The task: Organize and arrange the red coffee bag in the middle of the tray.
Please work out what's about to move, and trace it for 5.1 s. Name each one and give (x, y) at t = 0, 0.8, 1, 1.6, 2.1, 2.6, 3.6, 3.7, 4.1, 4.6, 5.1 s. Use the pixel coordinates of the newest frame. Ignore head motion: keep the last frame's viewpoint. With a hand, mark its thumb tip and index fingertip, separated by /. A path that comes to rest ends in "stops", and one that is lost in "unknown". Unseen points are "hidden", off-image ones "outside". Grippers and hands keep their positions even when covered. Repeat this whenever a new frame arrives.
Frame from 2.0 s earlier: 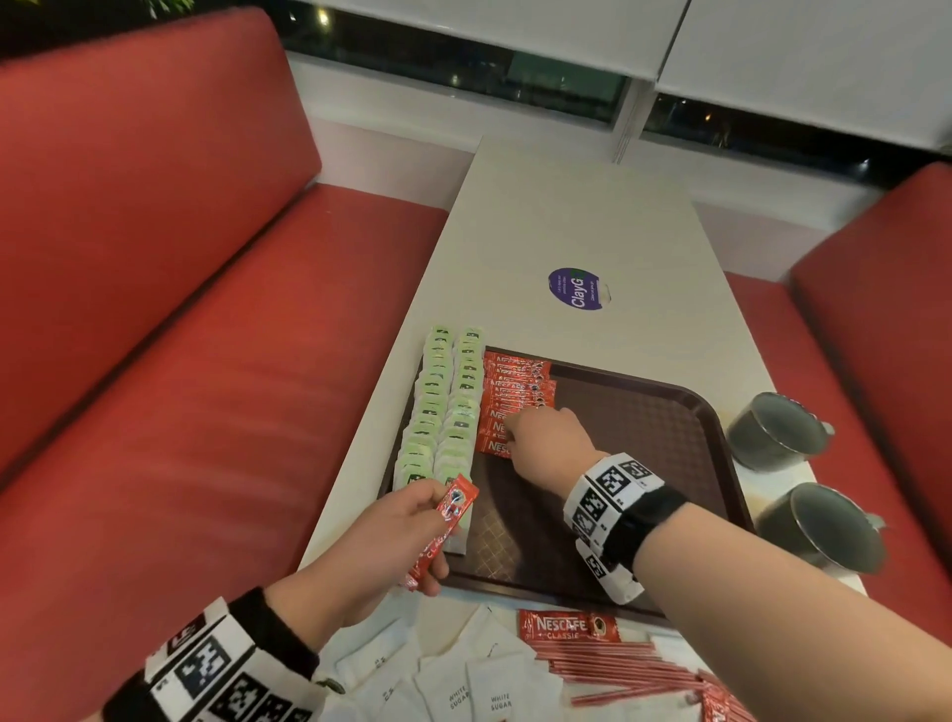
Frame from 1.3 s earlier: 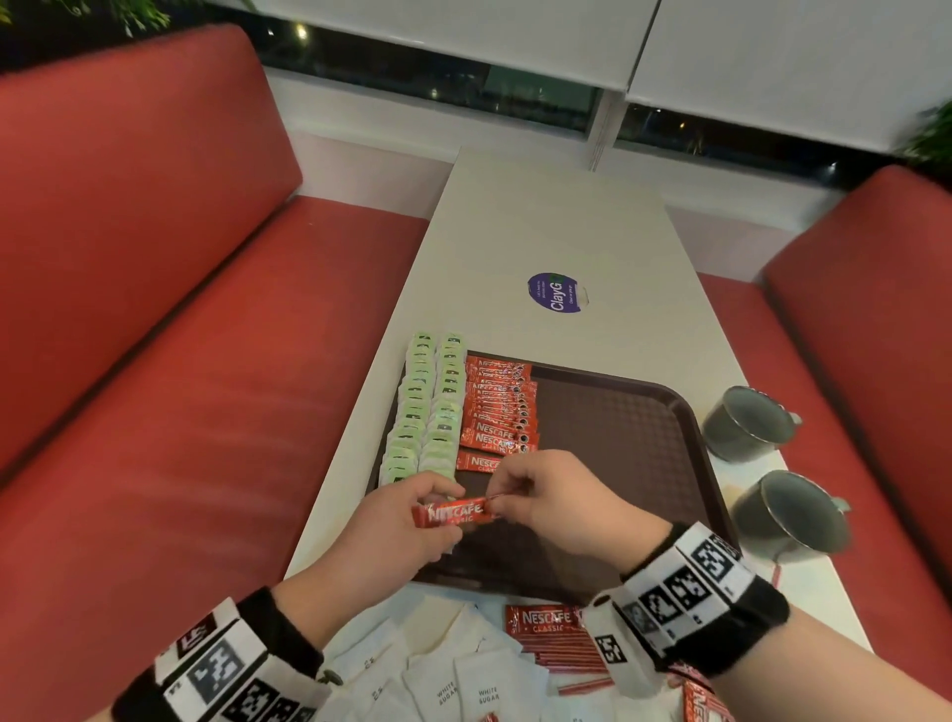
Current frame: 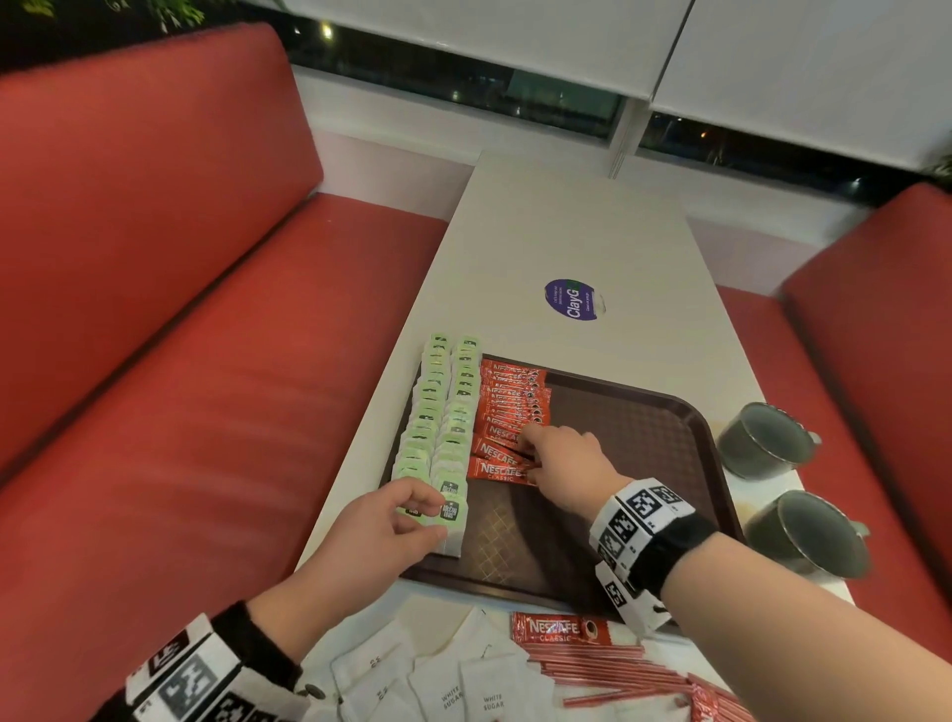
red Nescafe sachet: (503, 470) (504, 459) (502, 457) (502, 462) (520, 474) (520, 474) (520, 474) (520, 474) (542, 480) (536, 475) (508, 473)
left hand: (442, 527)/(446, 508) (442, 527)/(447, 508) (440, 529)/(444, 508) (442, 530)/(446, 508) (441, 529)/(443, 506) (438, 531)/(440, 508) (505, 471)/(509, 465) (504, 472)/(505, 464) (512, 455)/(509, 457) (510, 456)/(506, 450) (451, 443)/(453, 418)
right hand: (528, 465)/(519, 452) (530, 453)/(528, 455) (529, 450)/(530, 449) (524, 449)/(527, 434) (549, 424)/(547, 419) (542, 421)/(539, 419) (535, 446)/(552, 452) (540, 442)/(553, 453) (535, 447)/(551, 453) (541, 449)/(552, 457) (664, 485)/(661, 497)

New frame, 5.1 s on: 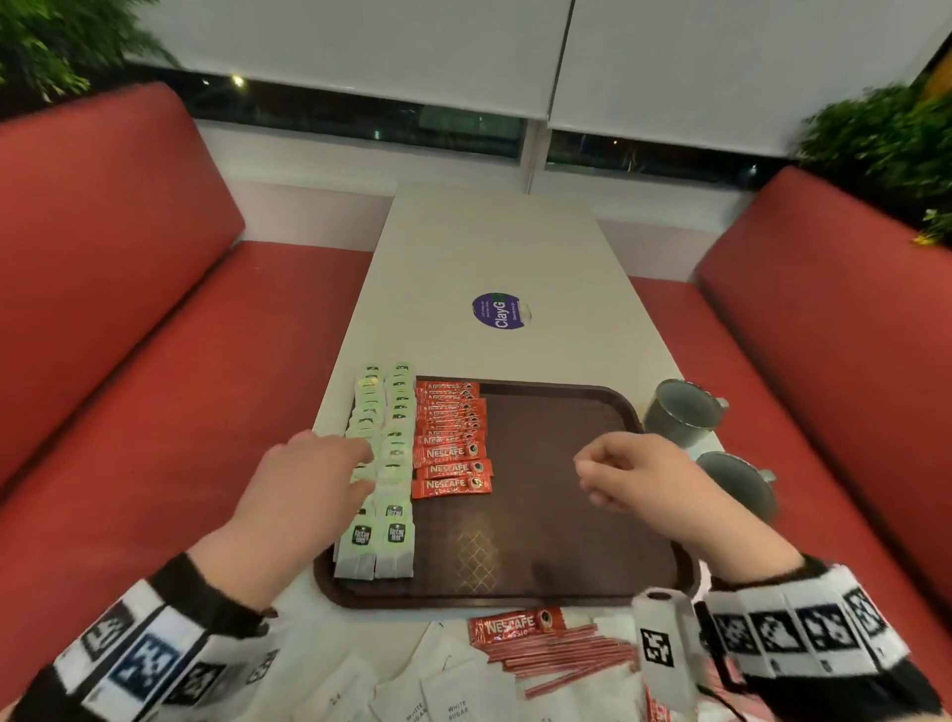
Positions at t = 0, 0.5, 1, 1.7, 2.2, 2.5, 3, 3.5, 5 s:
red Nescafe sachet: hidden outside (676, 705) (656, 689) (627, 651) (655, 670) (744, 689) outside (333, 560)
small bunch of red Nescafe sachets: hidden hidden (828, 717) (828, 717) (816, 699) (821, 693) (854, 674) outside (342, 553)
left hand: (381, 466)/(382, 442) (460, 670)/(479, 649) (640, 696)/(629, 679) (673, 657)/(659, 701) (635, 578)/(661, 617) (675, 602)/(687, 635) (816, 689)/(774, 678) outside (361, 556)/(338, 597)
right hand: (578, 468)/(578, 480) outside/(738, 721) (667, 720)/outside (672, 704)/(671, 704) (803, 697)/outside (826, 703)/(844, 721) (861, 687)/(851, 690) outside (476, 479)/(479, 487)

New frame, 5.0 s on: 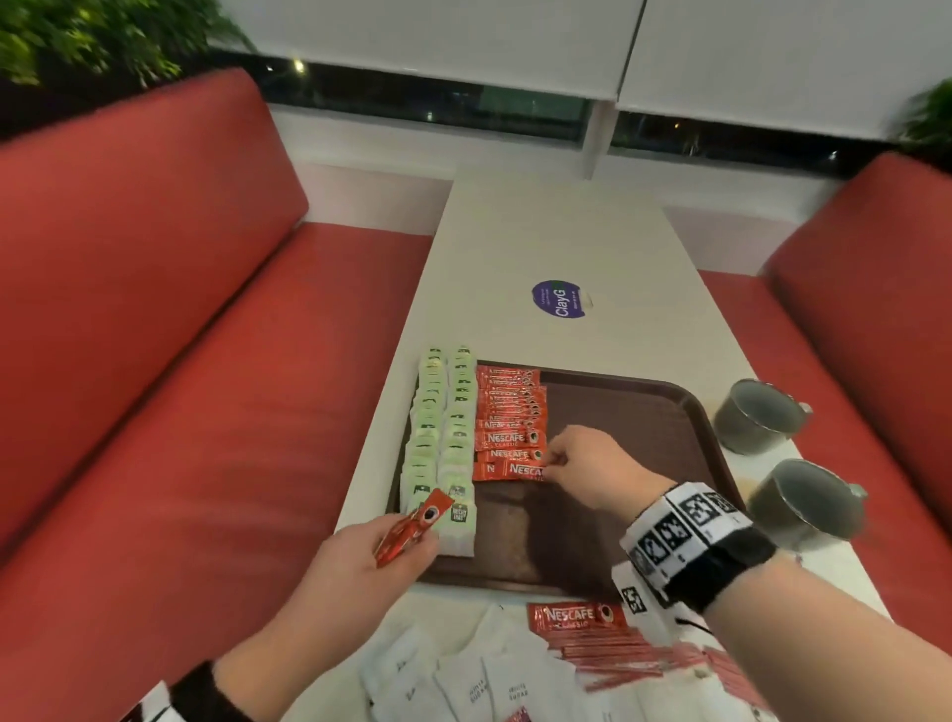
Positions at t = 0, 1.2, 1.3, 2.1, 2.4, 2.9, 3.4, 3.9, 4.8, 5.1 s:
red Nescafe sachet: (409, 531) (383, 527) (383, 527) (385, 528) (381, 529) (379, 530) (379, 526) (375, 532) (384, 511) (417, 493)
small bunch of red Nescafe sachets: (415, 525) (388, 520) (389, 520) (391, 521) (387, 522) (384, 522) (385, 520) (381, 525) (410, 504) (462, 495)
red Nescafe sachet: (515, 470) (503, 497) (503, 497) (503, 497) (503, 497) (503, 497) (503, 497) (504, 485) (496, 468) hidden
left hand: (435, 530)/(412, 567) (409, 534)/(406, 551) (410, 535)/(407, 552) (413, 536)/(414, 541) (410, 537)/(412, 539) (408, 535)/(409, 539) (409, 532)/(410, 534) (405, 536)/(407, 539) (422, 491)/(443, 500) (454, 509)/(446, 540)
right hand: (538, 466)/(542, 475) (519, 451)/(516, 450) (517, 446)/(514, 445) (516, 480)/(517, 467) (520, 461)/(520, 455) (511, 452)/(516, 446) (506, 454)/(519, 449) (527, 480)/(522, 479) (468, 431)/(476, 437) (480, 487)/(483, 477)

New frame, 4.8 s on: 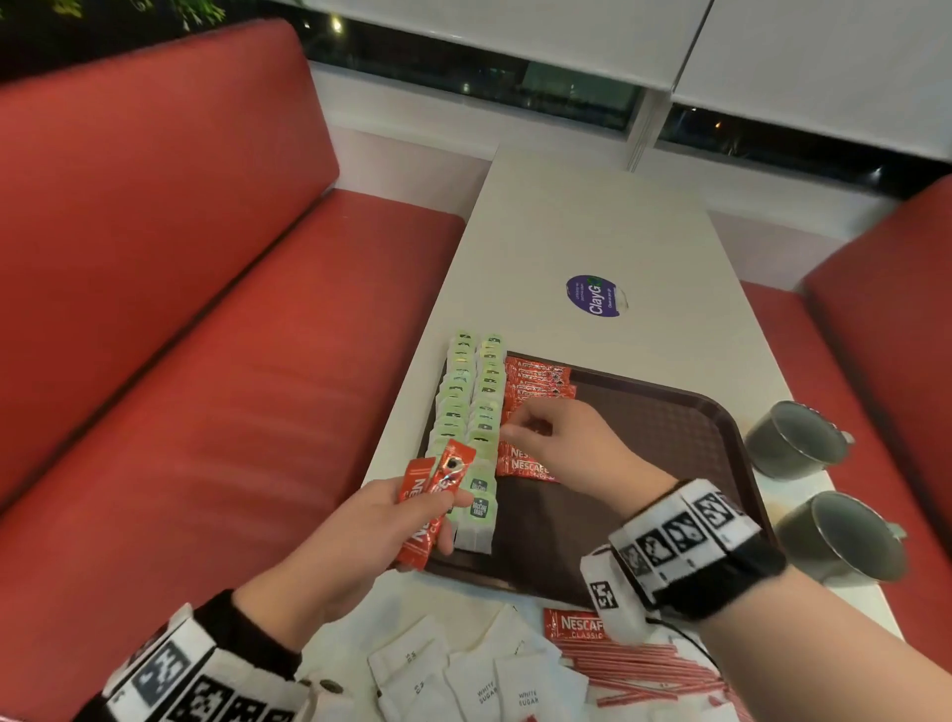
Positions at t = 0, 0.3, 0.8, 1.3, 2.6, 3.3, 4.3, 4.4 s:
red Nescafe sachet: (412, 503) (447, 488) (433, 492) (419, 488) (422, 482) (502, 506) (513, 541) (501, 534)
small bunch of red Nescafe sachets: (439, 499) (493, 495) (543, 470) (534, 479) stops
left hand: (453, 487)/(474, 498) (485, 510)/(473, 541) (469, 504)/(462, 523) (439, 495)/(437, 520) (434, 493)/(448, 511) (464, 500)/(467, 502) (515, 520)/(506, 527) (503, 516)/(488, 538)
right hand: (501, 427)/(509, 435) (514, 489)/(520, 480) (584, 482)/(582, 482) (564, 481)/(567, 474) (544, 484)/(540, 467) (533, 502)/(537, 501) (507, 485)/(497, 485) (495, 493)/(488, 481)

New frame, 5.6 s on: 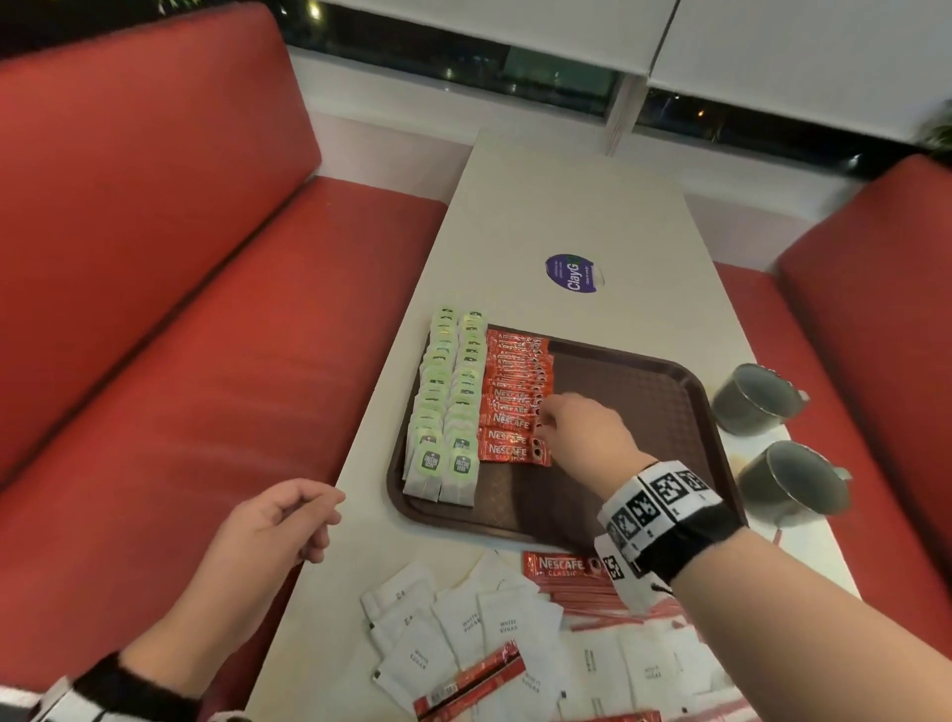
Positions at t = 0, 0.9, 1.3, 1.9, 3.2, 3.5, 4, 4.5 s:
red Nescafe sachet: (470, 682) (505, 683) (549, 660) (684, 709) (588, 663) (575, 658) (558, 656) (730, 624)
small bunch of red Nescafe sachets: hidden outside outside outside (585, 670) (572, 663) (557, 658) (732, 616)
small bunch of red Nescafe sachets: hidden hidden outside outside outside outside outside (839, 706)
thin red stirrer: hidden (869, 716) (869, 716) (869, 716) outside outside hidden hidden
left hand: (328, 501)/(339, 513) (501, 698)/(494, 692) (529, 676)/(527, 679) outside (633, 661)/(639, 658) (620, 655)/(625, 655) (607, 648)/(611, 651) (820, 700)/(782, 702)
right hand: (536, 423)/(541, 425) outside outside outside outside outside outside outside/(777, 703)

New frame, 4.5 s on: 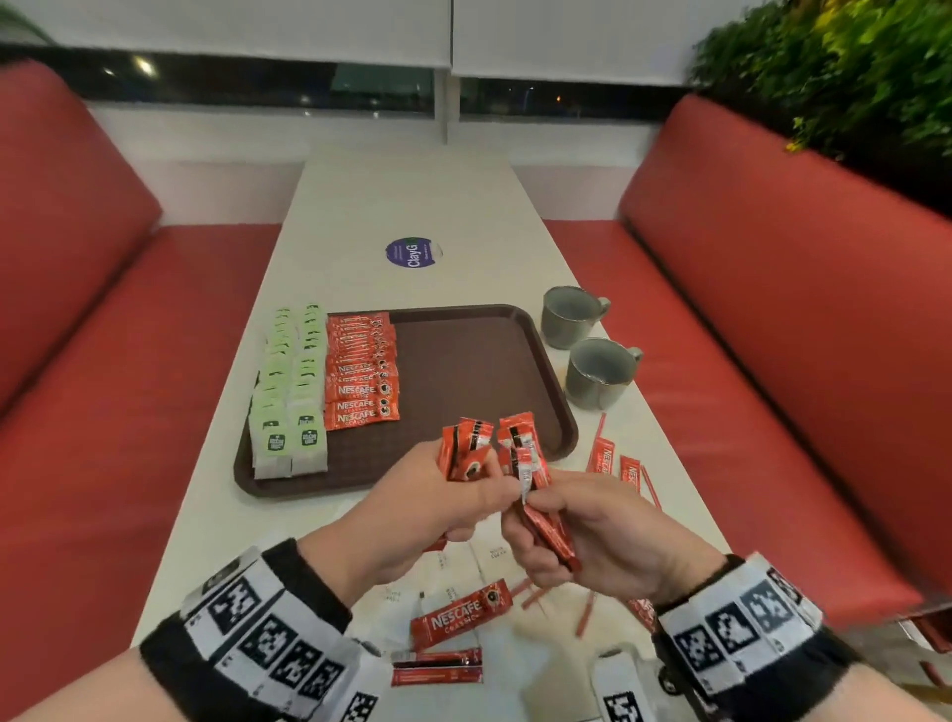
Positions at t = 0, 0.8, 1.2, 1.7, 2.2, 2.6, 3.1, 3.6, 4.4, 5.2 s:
red Nescafe sachet: (448, 454) (266, 478) (265, 487) (167, 550) (92, 563) (147, 535) (128, 545) (117, 552) (130, 538) (183, 447)
small bunch of red Nescafe sachets: (469, 454) (289, 468) (287, 479) (188, 541) (114, 553) (164, 528) (146, 537) (138, 545) (150, 529) (209, 443)
small bunch of red Nescafe sachets: (533, 484) (350, 444) (361, 468) (267, 514) (203, 511) (246, 488) (227, 497) (218, 503) (230, 487) (283, 416)
red Nescafe sachet: hidden hidden (340, 432) (381, 418) (352, 412) (351, 413) (359, 432) (348, 431) (343, 416) (296, 388)
left hand: (523, 486)/(500, 498) (355, 441)/(337, 442) (331, 460)/(321, 459) (227, 520)/(224, 511) (155, 524)/(160, 520) (208, 497)/(202, 494) (191, 504)/(188, 501) (176, 513)/(182, 507) (199, 498)/(189, 494) (262, 428)/(248, 406)
right hand: (517, 502)/(504, 503) (371, 466)/(346, 416) (374, 475)/(358, 457) (412, 420)/(401, 419) (383, 408)/(370, 409) (365, 400)/(362, 391) (344, 414)/(351, 405) (350, 431)/(360, 418) (355, 400)/(352, 406) (314, 391)/(314, 402)

